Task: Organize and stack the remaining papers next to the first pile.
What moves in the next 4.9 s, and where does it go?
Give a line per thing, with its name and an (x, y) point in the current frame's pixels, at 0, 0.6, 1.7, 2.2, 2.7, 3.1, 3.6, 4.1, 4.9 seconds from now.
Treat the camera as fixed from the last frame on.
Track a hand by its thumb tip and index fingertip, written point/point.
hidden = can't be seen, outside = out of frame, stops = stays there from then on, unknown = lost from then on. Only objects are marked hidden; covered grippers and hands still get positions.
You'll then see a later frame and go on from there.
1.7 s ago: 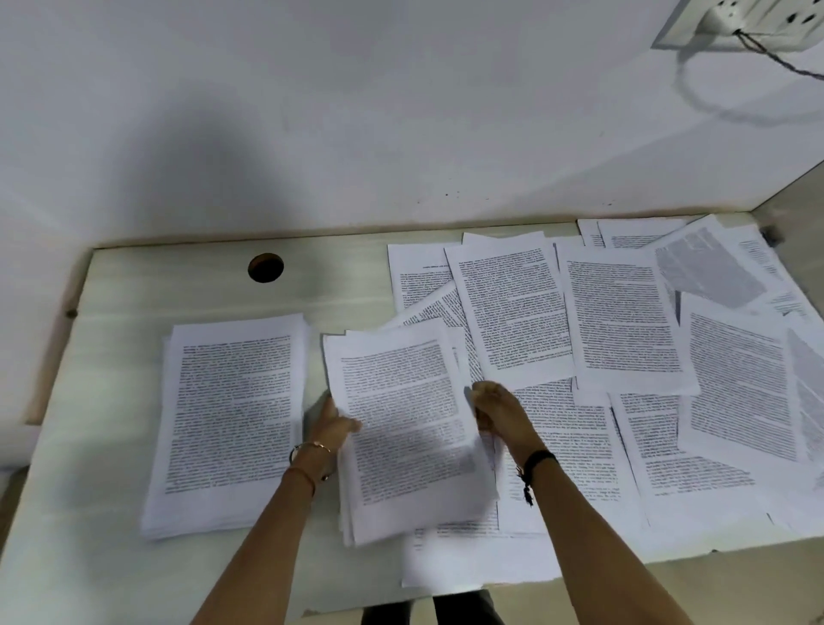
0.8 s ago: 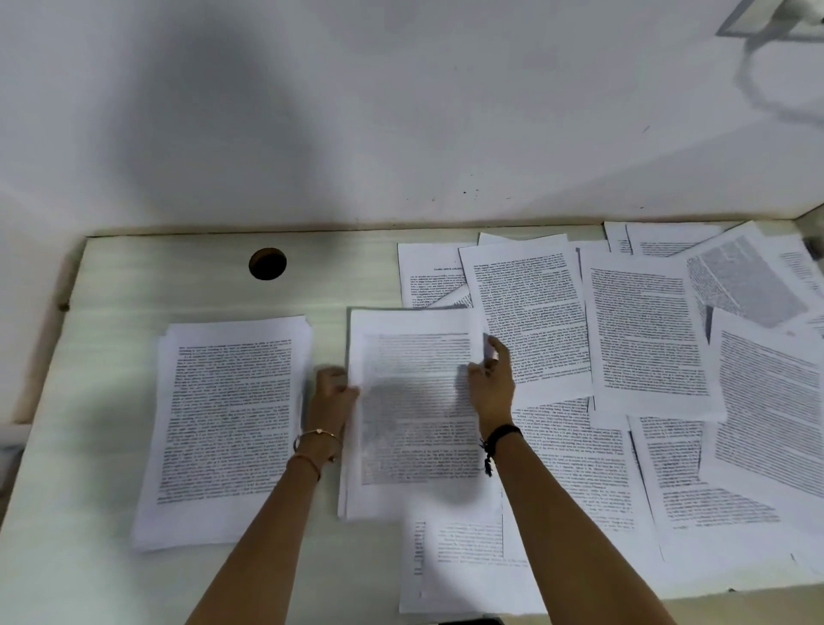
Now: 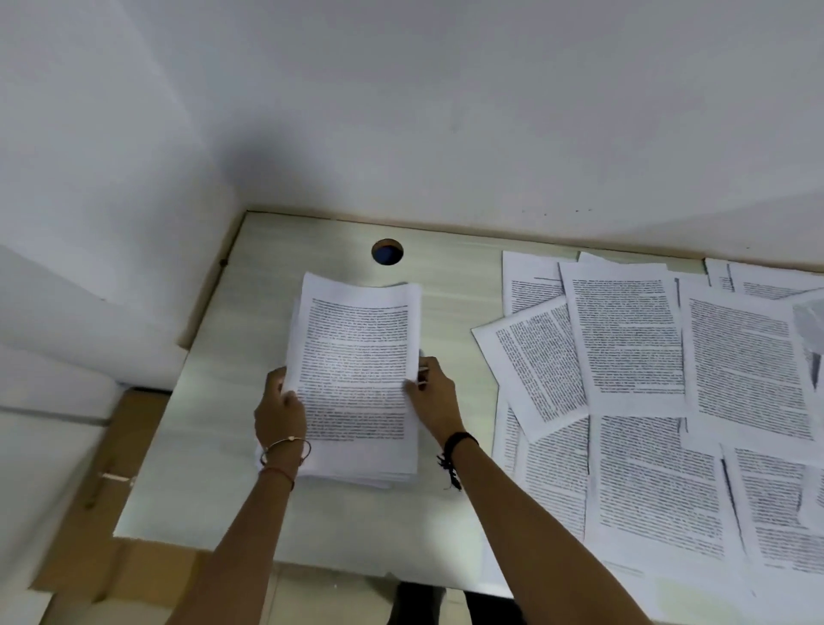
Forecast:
sheaf of printed papers: (541, 363) (541, 363) (560, 358) (550, 345) (562, 340) (555, 339) (552, 330) (573, 331) (577, 326)
printed sheet: (627, 336) (627, 336) (627, 336) (640, 321) (625, 318) (623, 318) (624, 317) (573, 336) hidden
left hand: (289, 395)/(285, 370) (294, 399)/(282, 375) (545, 395)/(536, 384) (557, 419)/(547, 400) (521, 373)/(507, 364) (519, 345)/(502, 339) (522, 320)/(506, 328) (553, 311)/(518, 316) (549, 326)/(540, 314)
right hand: (412, 384)/(414, 369) (409, 411)/(411, 393) (633, 417)/(633, 397) (625, 400)/(634, 376) (632, 411)/(637, 365) (624, 391)/(630, 353) (627, 382)/(607, 343) (628, 352)/(641, 352) (620, 345)/(664, 334)

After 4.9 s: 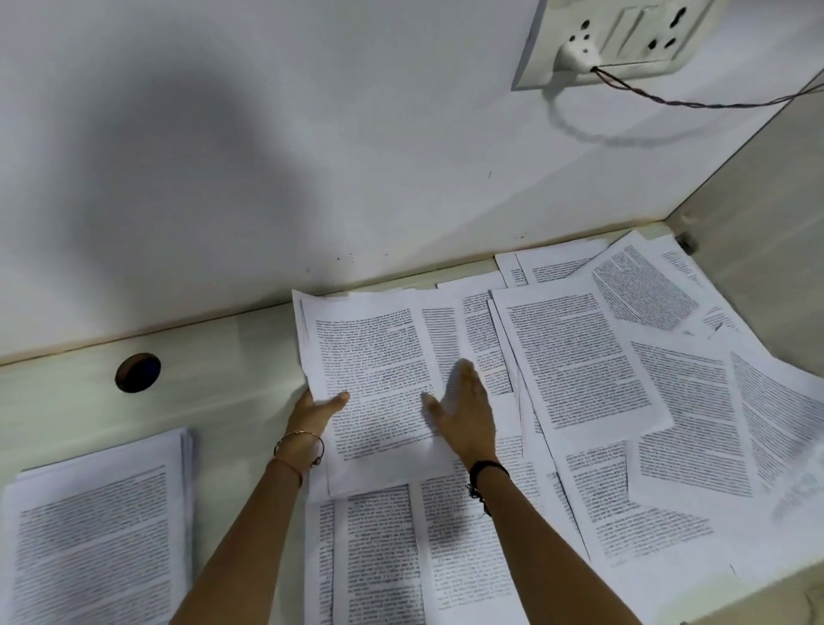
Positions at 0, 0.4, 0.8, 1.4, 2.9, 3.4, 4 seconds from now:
sheaf of printed papers: (377, 387) (369, 387) (306, 376) (199, 437) (350, 492) (338, 501) (389, 562)
printed sheet with heading: (476, 522) (476, 522) (476, 522) (476, 522) (476, 522) (515, 539) (507, 560)
left hand: (349, 398)/(342, 382) (354, 396)/(349, 386) (279, 391)/(273, 395) (189, 477)/(174, 473) (257, 491)/(249, 492) (292, 522)/(281, 507) (342, 581)/(329, 560)
right hand: (425, 392)/(468, 359) (403, 397)/(422, 363) (424, 482)/(440, 389) (370, 525)/(384, 424) (412, 449)/(425, 409) (422, 469)/(442, 426) (440, 503)/(439, 460)

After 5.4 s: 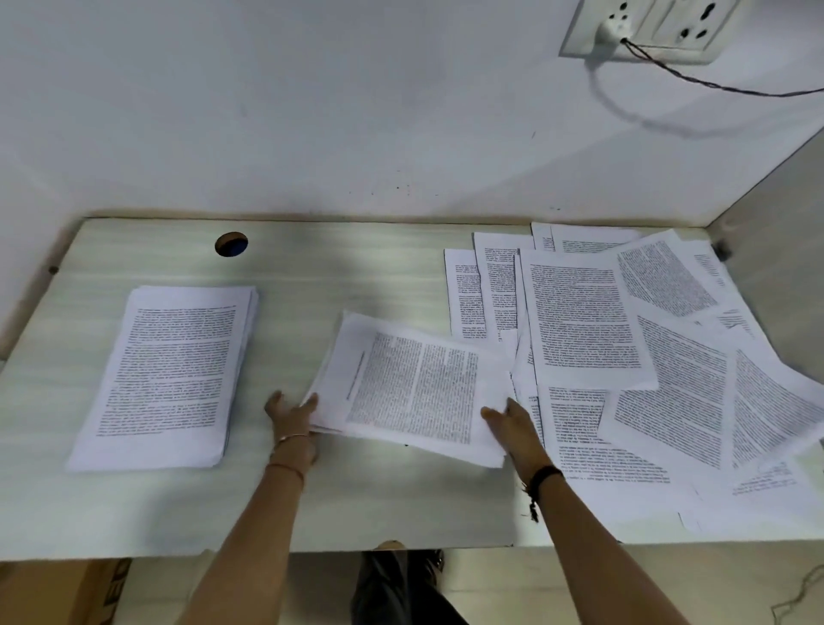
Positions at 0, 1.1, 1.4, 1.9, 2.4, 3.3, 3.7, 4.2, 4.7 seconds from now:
thick stack of printed papers: (167, 374) (167, 374) (167, 374) (181, 375) (248, 360) (362, 337) stops
sheaf of printed papers: (412, 389) (338, 394) (271, 353) (171, 371) (239, 358) hidden hidden hidden hidden
sheaf of printed papers: (585, 318) (585, 318) (585, 318) (585, 318) (585, 318) (585, 318) (578, 318) (535, 323) (535, 350)
printed sheet: (672, 393) (672, 393) (672, 393) (672, 393) (672, 393) (672, 393) (672, 393) (672, 393) (648, 389)
left hand: (319, 398)/(288, 392) (295, 419)/(278, 393) (210, 375)/(201, 351) (97, 395)/(99, 379) (173, 387)/(179, 366) (326, 346)/(324, 325) (470, 345)/(475, 336) (528, 322)/(506, 310) (523, 345)/(496, 324)
right hand: (482, 409)/(481, 398) (390, 398)/(391, 400) (341, 385)/(340, 385) (226, 388)/(222, 391) (293, 377)/(302, 358) (458, 364)/(457, 336) (617, 365)/(637, 352) (579, 353)/(597, 334) (668, 395)/(721, 403)

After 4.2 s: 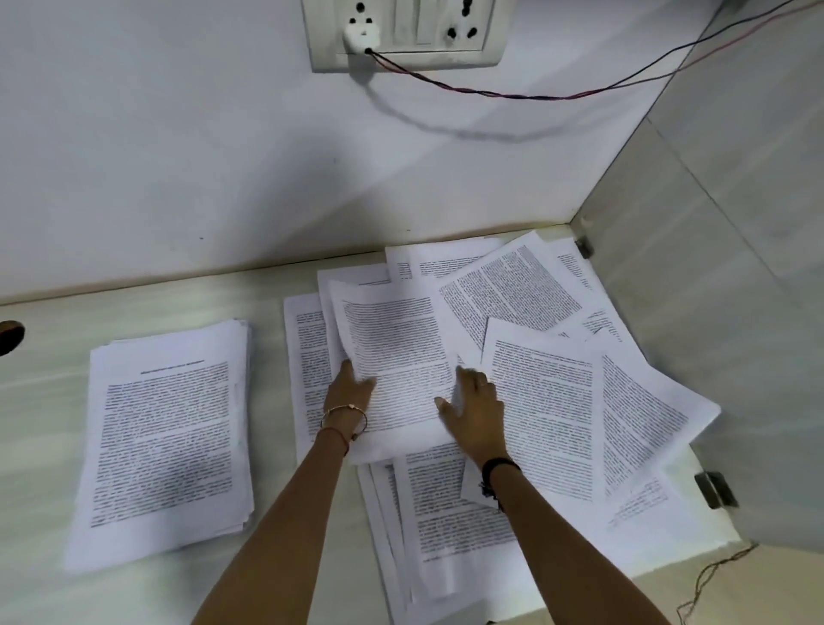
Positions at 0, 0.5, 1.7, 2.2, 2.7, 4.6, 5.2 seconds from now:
sheaf of printed papers: (399, 365) (403, 395) (375, 437) (380, 450) (373, 438) (343, 492) (355, 479)
printed sheet: (541, 419) (522, 420) (378, 440) hidden hidden hidden hidden
printed sheet: (509, 294) (509, 294) (512, 304) (401, 368) (373, 439) hidden hidden
left hand: (376, 375)/(357, 361) (374, 403)/(346, 380) (329, 430)/(320, 425) (315, 439)/(299, 397) (328, 446)/(311, 412) (294, 474)/(305, 470) (299, 456)/(281, 439)
right hand: (439, 399)/(460, 370) (538, 427)/(592, 424) (478, 407)/(471, 379) (425, 414)/(429, 450) (420, 449)/(447, 468) (425, 432)/(426, 420) (443, 436)/(460, 417)

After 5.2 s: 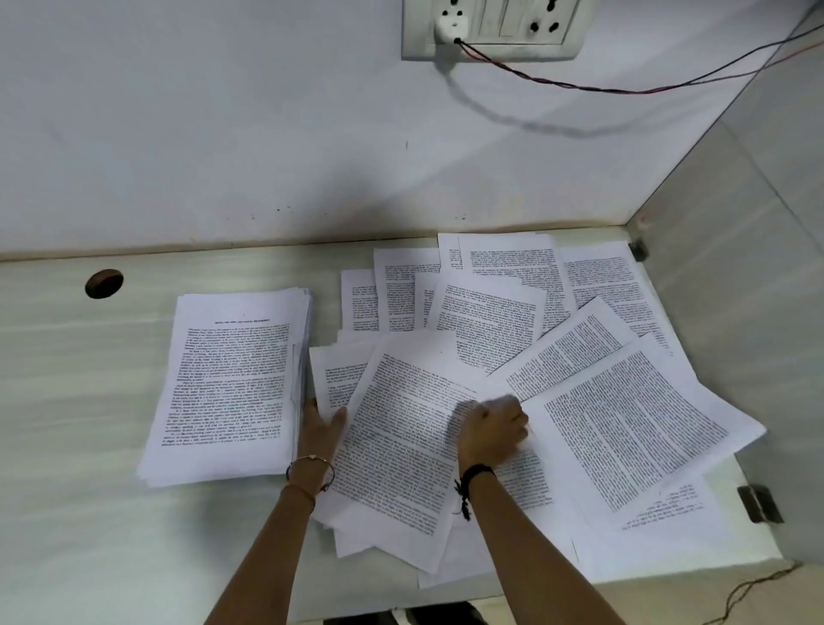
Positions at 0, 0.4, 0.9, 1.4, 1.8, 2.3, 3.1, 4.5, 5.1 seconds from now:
sheaf of printed papers: (393, 445) (390, 419) (378, 367) (410, 365) (375, 360) (328, 376) (344, 405) (406, 431) (408, 421)
left hand: (347, 413)/(331, 397) (348, 403)/(324, 378) (339, 351)/(331, 345) (399, 334)/(387, 337) (346, 339)/(334, 335) (293, 366)/(246, 346) (324, 412)/(309, 394) (375, 419)/(374, 414) (375, 408)/(373, 400)
right hand: (481, 413)/(498, 398) (455, 383)/(467, 361) (489, 351)/(548, 338) (454, 331)/(461, 319) (458, 348)/(476, 326) (430, 418)/(439, 383) (475, 420)/(490, 384) (439, 402)/(432, 360) (455, 404)/(465, 383)

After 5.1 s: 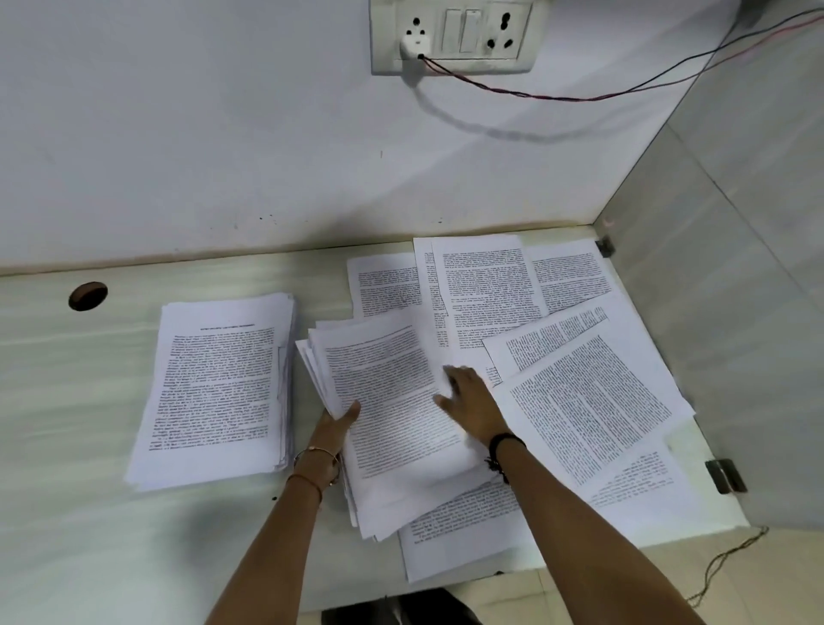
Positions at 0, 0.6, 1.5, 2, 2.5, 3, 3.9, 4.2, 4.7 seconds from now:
sheaf of printed papers: (393, 415) (320, 392) (275, 423) (349, 439) (377, 438) (369, 412) (417, 405) (408, 392) (397, 461)
left hand: (360, 402)/(359, 397) (274, 399)/(254, 395) (218, 439)/(204, 428) (338, 437)/(321, 429) (347, 416)/(334, 412) (325, 403)/(314, 391) (336, 389)/(329, 388) (312, 383)/(333, 391) (354, 444)/(349, 434)
right hand: (438, 397)/(447, 377) (456, 422)/(465, 392) (392, 452)/(419, 397) (375, 385)/(382, 367) (429, 412)/(435, 383) (417, 395)/(432, 371) (483, 407)/(501, 412) (479, 411)/(480, 414) (436, 390)/(436, 390)

